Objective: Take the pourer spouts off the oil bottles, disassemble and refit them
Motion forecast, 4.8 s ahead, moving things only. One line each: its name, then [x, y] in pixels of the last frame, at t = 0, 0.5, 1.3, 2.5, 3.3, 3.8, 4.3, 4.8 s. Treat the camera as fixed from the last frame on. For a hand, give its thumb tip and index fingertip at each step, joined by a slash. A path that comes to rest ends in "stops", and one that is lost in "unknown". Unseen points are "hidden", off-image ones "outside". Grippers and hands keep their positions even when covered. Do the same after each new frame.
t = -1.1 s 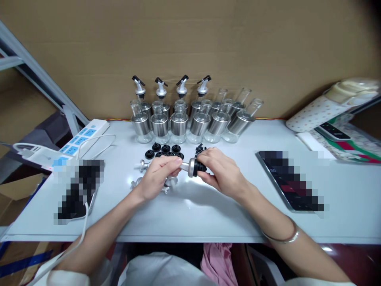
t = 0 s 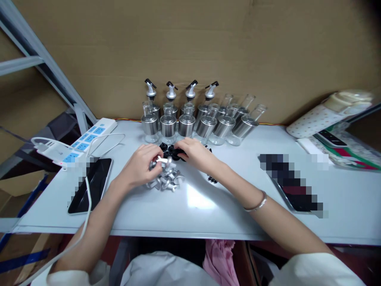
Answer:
black rubber stopper: [177, 153] [184, 156] hidden hidden hidden hidden hidden hidden
glass oil bottle with steel sleeve: [202, 114] [202, 114] [202, 114] [202, 114] [202, 114] [205, 110] [324, 47] [201, 161]
silver pourer spout body: [210, 92] [210, 92] [210, 92] [210, 92] [213, 88] [215, 85] hidden [219, 119]
black spout lever: [214, 84] [214, 84] [214, 84] [214, 84] [215, 82] [215, 80] hidden [224, 101]
left hand: [160, 161]/[159, 163] [160, 172]/[163, 174] [168, 159]/[166, 159] [153, 143]/[155, 145] [154, 145]/[156, 145] [153, 144]/[155, 145] [165, 153]/[164, 141] [207, 177]/[194, 148]
right hand: [180, 153]/[175, 151] [184, 159]/[180, 156] [172, 153]/[169, 154] [176, 146]/[169, 148] [198, 90]/[198, 77] [206, 88]/[213, 74] unknown

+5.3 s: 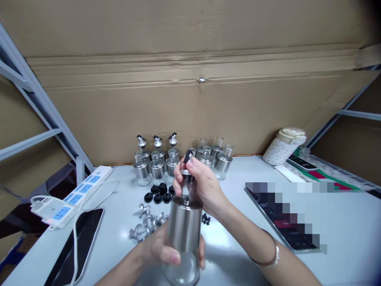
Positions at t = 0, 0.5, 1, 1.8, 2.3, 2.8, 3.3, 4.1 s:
glass oil bottle with steel sleeve: [184, 234] [184, 236] [183, 224] [192, 174] [190, 166] [187, 164] [188, 155] [188, 155]
silver pourer spout body: [188, 170] [188, 171] [199, 170] [214, 147] [198, 149] [191, 155] [187, 183] [184, 220]
black spout lever: [188, 156] [194, 159] [208, 167] [211, 142] [196, 146] [190, 152] [187, 181] [192, 206]
left hand: [180, 266]/[201, 239] [179, 267]/[201, 253] [179, 248]/[198, 238] [154, 185]/[154, 179] [154, 185]/[156, 181] [157, 185]/[159, 182] [175, 201]/[170, 184] [181, 223]/[188, 220]
right hand: [185, 161]/[184, 174] [189, 163]/[183, 170] [184, 169]/[195, 167] [197, 148]/[204, 151] [190, 148]/[193, 151] [188, 153]/[186, 153] [175, 179]/[176, 176] [193, 191]/[195, 207]

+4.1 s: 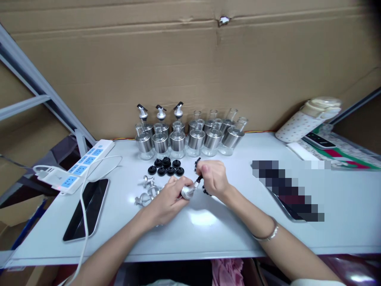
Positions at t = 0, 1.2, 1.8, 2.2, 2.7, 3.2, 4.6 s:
silver pourer spout body: [188, 191] [180, 169] [185, 174] [185, 173] [184, 172] [184, 173] [175, 172]
black spout lever: [199, 180] [205, 163] hidden hidden hidden hidden hidden
small black spout cap: hidden [183, 159] [190, 164] [195, 167] [204, 180] hidden hidden
left hand: [185, 194]/[192, 192] [182, 175]/[178, 172] [183, 176]/[188, 175] [184, 178]/[185, 171] [183, 178]/[183, 170] [183, 179]/[184, 171] [179, 171]/[177, 175]
right hand: [201, 165]/[200, 180] [208, 160]/[207, 166] [191, 165]/[197, 175] [192, 162]/[204, 175] [209, 179]/[207, 184] [219, 184]/[214, 186] [181, 181]/[181, 182]

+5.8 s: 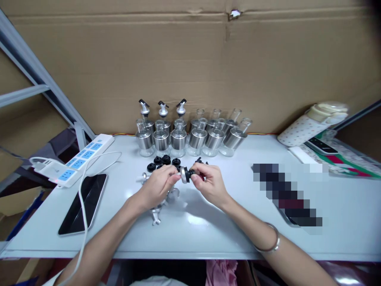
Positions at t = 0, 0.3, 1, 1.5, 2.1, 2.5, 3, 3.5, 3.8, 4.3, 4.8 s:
silver pourer spout body: [182, 175] [158, 158] [152, 158] [158, 180] hidden hidden hidden hidden hidden hidden hidden
black rubber stopper: [190, 174] [202, 151] [176, 164] [172, 167] [176, 165] [175, 164] hidden hidden hidden hidden hidden
glass oil bottle with steel sleeve: [180, 125] [180, 125] [180, 125] [180, 125] [180, 125] [180, 125] [180, 125] [180, 125] [180, 125] [179, 125] [179, 114]
silver pourer spout body: [180, 109] [180, 109] [180, 109] [180, 109] [180, 109] [180, 109] [180, 109] [180, 109] [180, 109] [180, 109] [186, 87]
black spout lever: [182, 102] [182, 102] [182, 102] [182, 102] [182, 102] [182, 102] [182, 102] [182, 102] [182, 102] [182, 102] [189, 78]
left hand: [180, 174]/[173, 186] [156, 162]/[159, 161] [145, 159]/[150, 161] [156, 176]/[160, 183] [159, 184]/[165, 185] [157, 178]/[163, 181] [144, 159]/[150, 160] [157, 161]/[159, 155] [155, 158]/[157, 155] [156, 158]/[158, 155] [149, 153]/[151, 150]
right hand: [189, 174]/[195, 183] [203, 154]/[204, 163] [177, 166]/[170, 163] [170, 172]/[166, 167] [173, 167]/[171, 166] [173, 169]/[168, 165] [164, 179]/[161, 174] [163, 153]/[163, 160] [171, 124]/[168, 124] [179, 112]/[180, 104] [182, 93]/[190, 68]

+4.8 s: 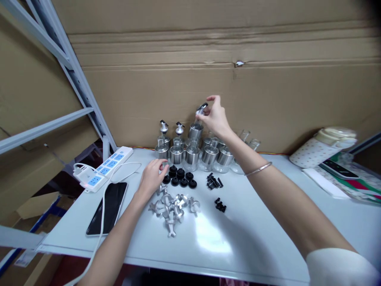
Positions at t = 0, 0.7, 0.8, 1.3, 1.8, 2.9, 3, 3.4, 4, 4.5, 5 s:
glass oil bottle with steel sleeve: [195, 133] [200, 187] [198, 190] [204, 224] [202, 223] [200, 163] [199, 156] [193, 151] [196, 143] stops
silver pourer spout body: [201, 112] [209, 156] [212, 161] [214, 165] [217, 160] [229, 136] [216, 135] [203, 138] [203, 149] [205, 181] [204, 190]
black spout lever: [204, 106] [214, 143] [219, 151] [217, 155] [229, 157] [242, 128] [224, 129] [207, 134] [210, 145] [207, 172] [207, 181]
black rubber stopper: hidden hidden hidden hidden [213, 167] [222, 142] [212, 140] [210, 154] [207, 173] [204, 188] [203, 197]
left hand: [167, 165]/[168, 163] [212, 202]/[193, 169] [211, 204]/[194, 172] [215, 258]/[220, 235] [204, 243]/[220, 236] [171, 173]/[166, 163] [165, 168]/[163, 163] [164, 167]/[164, 163] [177, 176]/[173, 164] [204, 190]/[206, 175] [209, 196]/[207, 191]
right hand: [197, 116]/[205, 98] [216, 160]/[221, 155] [206, 163]/[210, 157] [211, 169]/[205, 174] [214, 161]/[206, 160] [205, 146]/[218, 137] [202, 142]/[212, 134] [194, 143]/[198, 136] [196, 151]/[199, 145] [201, 188]/[202, 182] [203, 202]/[199, 175]

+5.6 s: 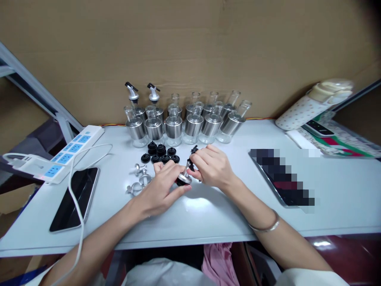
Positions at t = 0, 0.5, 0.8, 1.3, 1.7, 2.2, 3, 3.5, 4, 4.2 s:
silver pourer spout body: [184, 176] [170, 161] [173, 161] [167, 159] [181, 169] [183, 170] [146, 155] [151, 157] stops
black spout lever: [190, 164] [201, 144] [198, 150] hidden hidden hidden hidden hidden hidden hidden
black rubber stopper: [182, 183] [169, 169] [172, 169] [171, 167] [190, 173] [192, 169] [241, 142] [188, 158] [171, 149] [171, 149]
left hand: [189, 185]/[190, 178] [174, 167]/[175, 160] [176, 168]/[176, 161] [184, 172]/[168, 165] [184, 188]/[178, 161] [181, 177]/[177, 172] [152, 145]/[142, 167] [159, 154]/[143, 166] [160, 150]/[148, 152] [162, 152]/[149, 154]
right hand: [183, 172]/[193, 170] [204, 139]/[205, 147] [201, 147]/[199, 151] [177, 173]/[182, 162] [182, 182]/[181, 169] [187, 162]/[198, 179] [223, 149]/[212, 140] [192, 160]/[187, 157] [177, 147]/[169, 145] [177, 149]/[167, 143]

